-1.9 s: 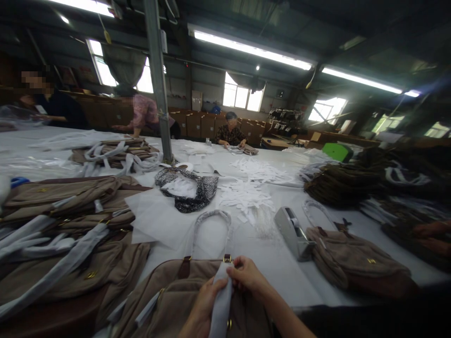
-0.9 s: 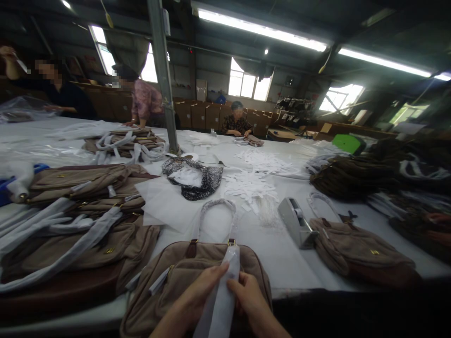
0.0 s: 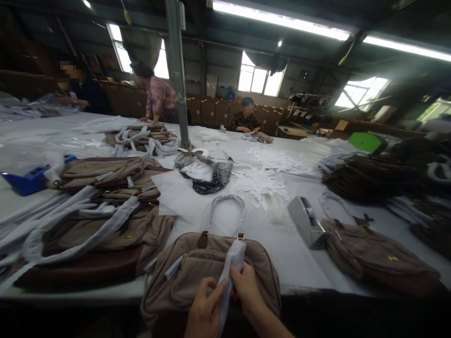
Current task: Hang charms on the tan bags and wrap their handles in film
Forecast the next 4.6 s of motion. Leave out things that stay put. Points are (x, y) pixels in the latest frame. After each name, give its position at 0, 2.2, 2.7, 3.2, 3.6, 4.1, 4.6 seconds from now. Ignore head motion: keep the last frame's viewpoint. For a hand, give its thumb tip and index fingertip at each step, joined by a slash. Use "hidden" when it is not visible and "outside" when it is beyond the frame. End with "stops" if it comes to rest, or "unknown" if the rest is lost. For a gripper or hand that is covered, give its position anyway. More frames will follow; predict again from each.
white wrapping film: (229, 277) hidden hidden (232, 281) (233, 280) (236, 275) (239, 271)
piece of clear tape: hidden hidden (330, 238) (247, 285) (233, 284) hidden hidden

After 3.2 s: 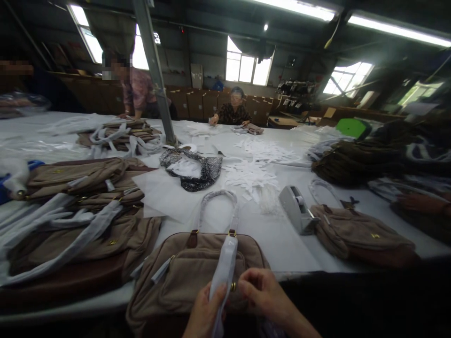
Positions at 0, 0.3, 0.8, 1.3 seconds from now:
white wrapping film: (223, 277) (224, 275) (228, 269) (229, 267)
piece of clear tape: (237, 279) (224, 279) hidden hidden
left hand: (227, 281)/(228, 291) (228, 283)/(231, 283) (229, 289)/(229, 288) (229, 274)/(234, 298)
right hand: (240, 281)/(240, 289) (228, 277)/(229, 290) (228, 278)/(234, 293) (237, 270)/(226, 273)

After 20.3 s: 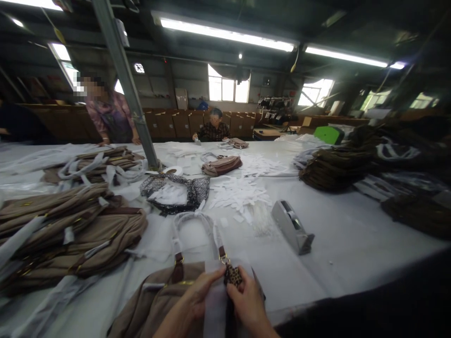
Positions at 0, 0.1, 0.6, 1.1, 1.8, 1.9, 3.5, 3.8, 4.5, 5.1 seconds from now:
white wrapping film: (217, 302) (217, 305) (235, 308) (228, 309) (230, 309) (229, 309) (223, 301) (219, 301) (210, 301) (214, 299)
right hand: (231, 287)/(232, 270) (231, 289)/(233, 268) (250, 272)/(249, 278) (240, 276)/(236, 271) (242, 279)/(237, 276) (241, 277)/(239, 272) (240, 312)/(231, 279) unknown

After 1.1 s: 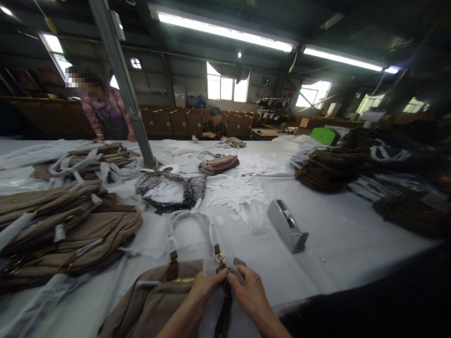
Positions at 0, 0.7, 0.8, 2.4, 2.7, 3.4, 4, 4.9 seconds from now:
white wrapping film: (222, 305) (224, 306) (223, 305) (218, 298) (213, 298) (204, 298) (208, 296) (209, 302)
right hand: (234, 273)/(231, 268) (236, 276)/(232, 273) (236, 274)/(234, 269) (234, 308)/(226, 276) unknown

